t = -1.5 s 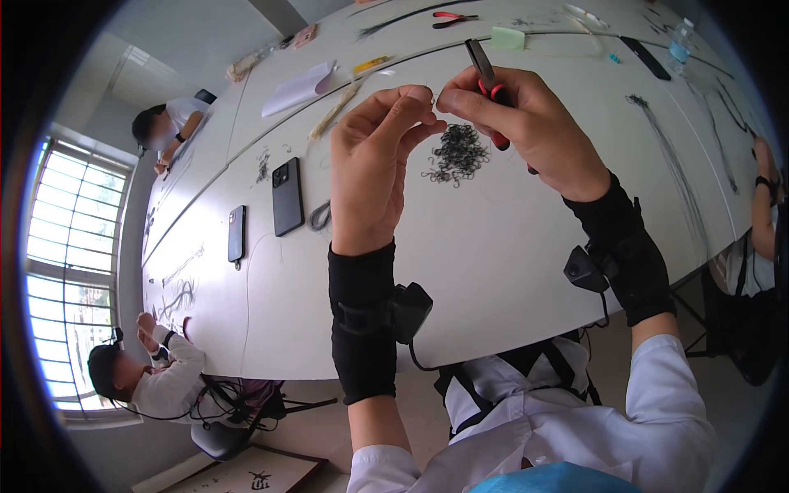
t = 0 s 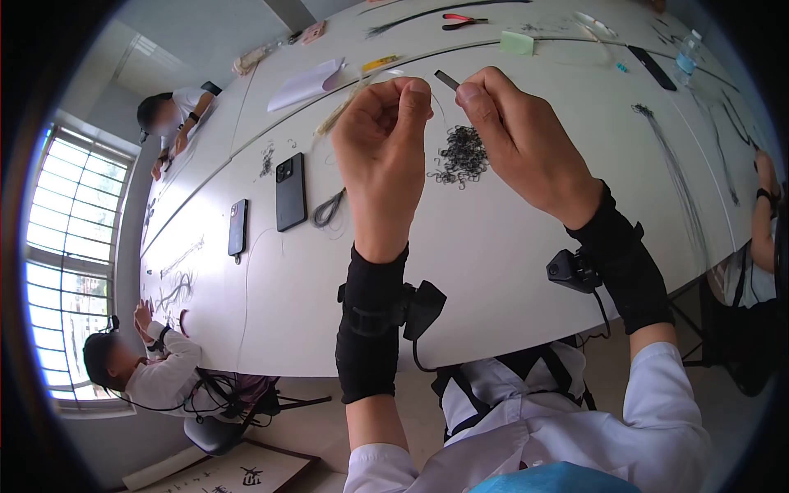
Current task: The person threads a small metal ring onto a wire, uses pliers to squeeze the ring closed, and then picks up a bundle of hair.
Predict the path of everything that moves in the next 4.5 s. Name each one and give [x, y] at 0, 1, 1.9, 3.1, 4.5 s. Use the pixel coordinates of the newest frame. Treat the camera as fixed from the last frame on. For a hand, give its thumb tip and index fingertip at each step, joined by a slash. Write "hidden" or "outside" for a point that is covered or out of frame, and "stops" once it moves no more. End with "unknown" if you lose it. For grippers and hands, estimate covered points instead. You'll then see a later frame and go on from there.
red-handled pliers: [454, 85] [454, 83] [701, 32] [495, 63] [499, 93]
small metal hook with wire attached: [430, 84] [432, 78] [429, 86] [456, 92] [475, 116]
left hand: [419, 84]/[424, 88] [426, 86]/[429, 91] [417, 89]/[427, 99] [445, 93]/[455, 99] [454, 125]/[460, 112]

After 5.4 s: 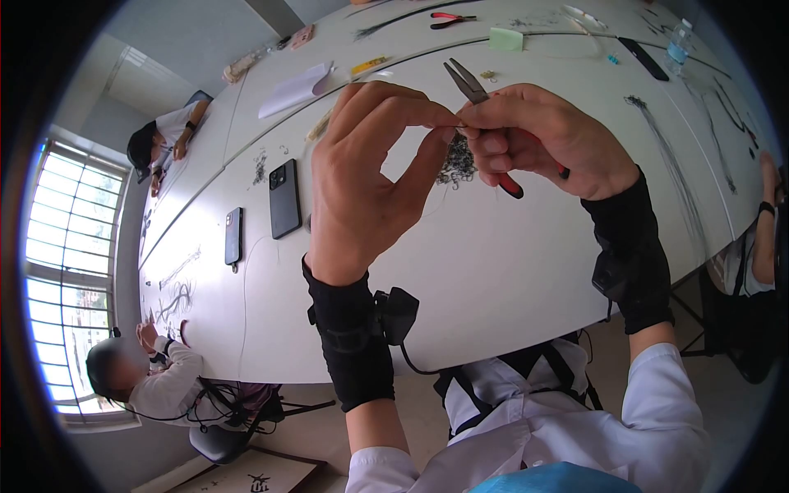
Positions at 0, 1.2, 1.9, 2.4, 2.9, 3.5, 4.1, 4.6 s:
red-handled pliers: [481, 99] [436, 104] [440, 100] [489, 80] [480, 95] hidden [706, 107] [641, 84]
small metal hook with wire attached: [459, 127] [417, 86] [418, 87] [449, 103] [452, 116] hidden hidden hidden
left hand: [433, 133]/[441, 119] [403, 107]/[403, 96] [407, 105]/[406, 97] [435, 117]/[430, 97] [438, 122]/[436, 112] [541, 183]/[544, 182] [482, 231]/[497, 179] [308, 168]/[313, 131]
right hand: [465, 104]/[480, 148] [435, 113]/[455, 164] [442, 109]/[459, 162] [465, 93]/[487, 131] [465, 103]/[483, 142] unknown

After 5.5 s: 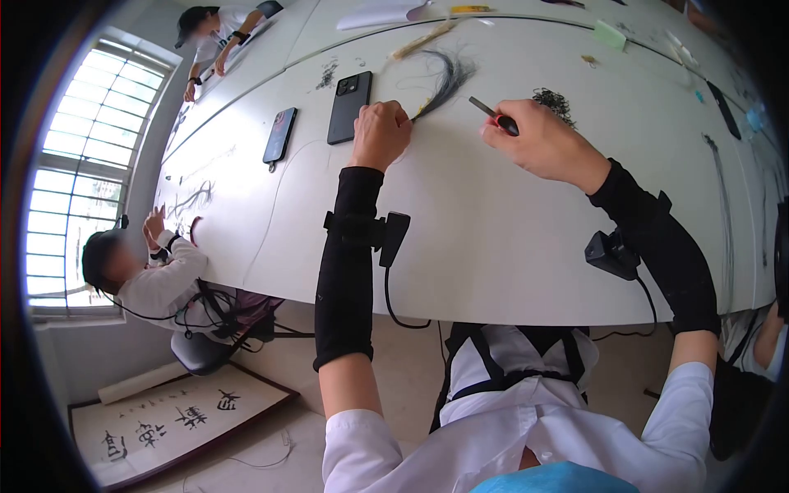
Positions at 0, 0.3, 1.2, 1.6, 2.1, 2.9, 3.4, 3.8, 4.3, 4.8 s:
red-handled pliers: [497, 117] [472, 110] [506, 133] [682, 100] [665, 78] [598, 75] [601, 76] [713, 59] [691, 93] [674, 71]
bundle of gray hair-like wires: [434, 99] [418, 93] [428, 90] [401, 87] [414, 99] stops
thin gray wire strand: hidden hidden [469, 143] [532, 130] [635, 120] [633, 166] [628, 162] [624, 161] [605, 167] [618, 164]
left hand: [408, 125]/[400, 121] [408, 96]/[422, 102] [422, 95]/[433, 97] [392, 98]/[396, 105] [547, 101]/[564, 125] [566, 103]/[561, 114] [578, 111]/[573, 120] [533, 103]/[531, 97] [521, 120]/[521, 122] [544, 55]/[543, 56]
right hand: [485, 129]/[505, 134] [443, 118]/[453, 128] [488, 147]/[501, 163] [665, 94]/[646, 108] [638, 80]/[628, 89] [575, 83]/[577, 101] [578, 82]/[573, 95] [700, 53]/[674, 46] unknown

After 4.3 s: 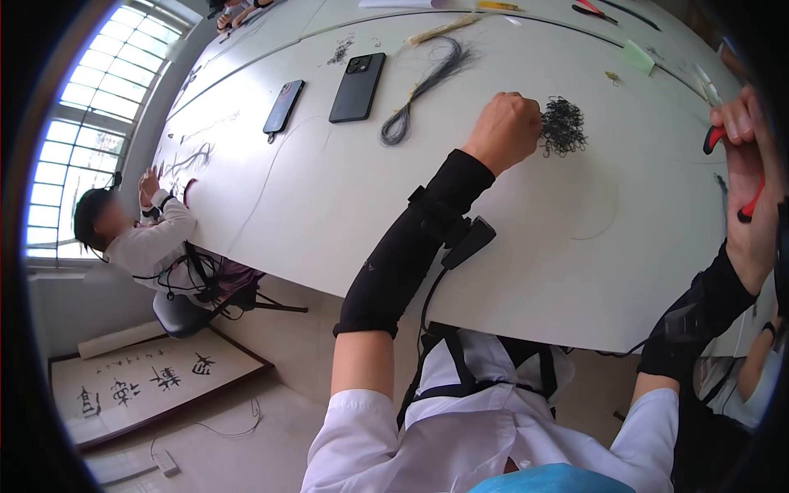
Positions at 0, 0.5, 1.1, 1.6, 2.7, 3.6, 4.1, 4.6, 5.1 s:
red-handled pliers: [719, 133] [704, 106] [664, 88] [673, 86] [683, 96] [687, 90] [687, 100] [667, 104] [671, 98]
thin gray wire strand: [613, 191] [627, 190] [645, 190] [660, 192] [665, 203] [650, 182] [658, 174] [654, 194] [662, 214]
small black metal hook: hidden hidden [618, 59] [635, 61] [657, 91] [627, 68] [628, 88] [631, 92] [633, 83]
left hand: [532, 125]/[531, 126] [567, 62]/[566, 63] [616, 45]/[614, 57] [625, 55]/[631, 61] [648, 80]/[650, 78] [628, 68]/[614, 70] [627, 83]/[613, 78] [625, 92]/[610, 92] [639, 88]/[619, 99]

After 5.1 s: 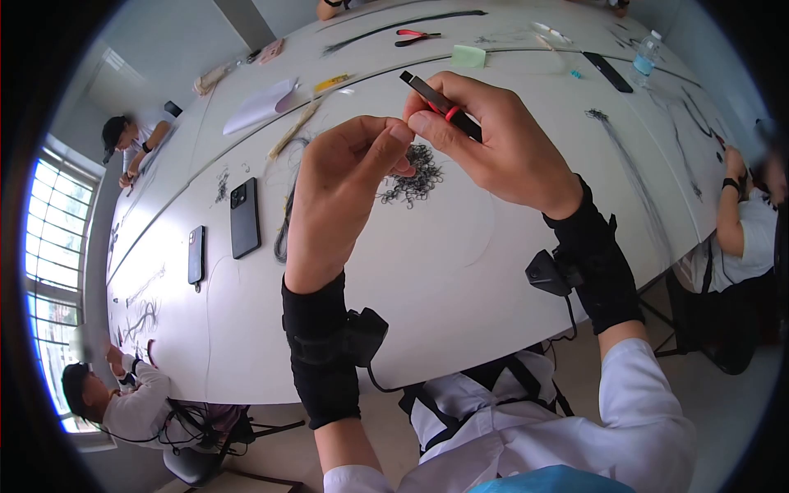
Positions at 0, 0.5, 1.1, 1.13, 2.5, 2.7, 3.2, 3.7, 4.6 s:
red-handled pliers: [446, 108] [448, 107] [432, 118] [431, 117] [464, 106] [483, 91] [484, 91] [482, 101] [449, 113]
thin gray wire strand: [493, 216] [488, 219] [496, 211] [499, 212] [436, 232] [449, 231] [450, 242] [451, 242] [395, 148]
small black metal hook: [407, 123] [410, 125] [351, 97] [348, 96] [438, 182] [403, 177] [404, 171] [442, 165] [374, 155]
left hand: [409, 127]/[411, 141] [404, 125]/[417, 138] [350, 107]/[373, 112] [346, 106]/[370, 112] [429, 185]/[430, 178] [395, 172]/[395, 165] [399, 164]/[396, 160] [436, 172]/[436, 170] [365, 168]/[362, 160]
right hand: [417, 125]/[421, 116] [416, 122]/[422, 112] [402, 147]/[407, 152] [401, 145]/[406, 150] [450, 130]/[424, 135] [465, 114]/[444, 119] [472, 111]/[441, 109] [467, 124]/[446, 121] [418, 146]/[425, 149]

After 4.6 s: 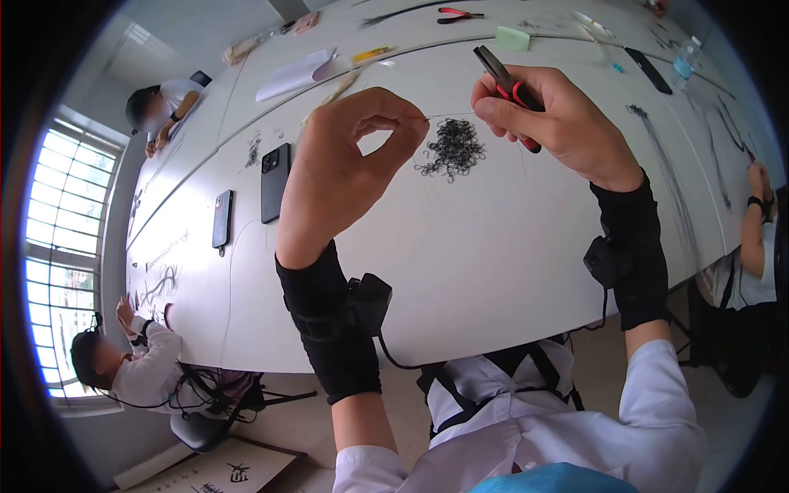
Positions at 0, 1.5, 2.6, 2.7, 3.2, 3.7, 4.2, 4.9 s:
red-handled pliers: [507, 86] [494, 99] [490, 104] [490, 105] [483, 99] [486, 95] [489, 92] [479, 101]
thin gray wire strand: [450, 115] [452, 196] [450, 200] [449, 201] [452, 200] [454, 196] [452, 197] [446, 200]
small black metal hook: [428, 120] [448, 124] [447, 126] [448, 126] [452, 122] [453, 118] [447, 118] [445, 119]
left hand: [418, 132]/[415, 124] [444, 131]/[433, 126] [439, 136]/[436, 126] [441, 136]/[437, 128] [442, 133]/[439, 122] [442, 124]/[441, 111] [438, 123]/[430, 117] [434, 123]/[434, 114]
right hand: [474, 114]/[479, 120] [468, 123]/[480, 126] [461, 126]/[479, 126] [460, 128]/[478, 128] [455, 123]/[469, 137] [457, 117]/[466, 128] [458, 114]/[462, 122] [453, 123]/[463, 137]

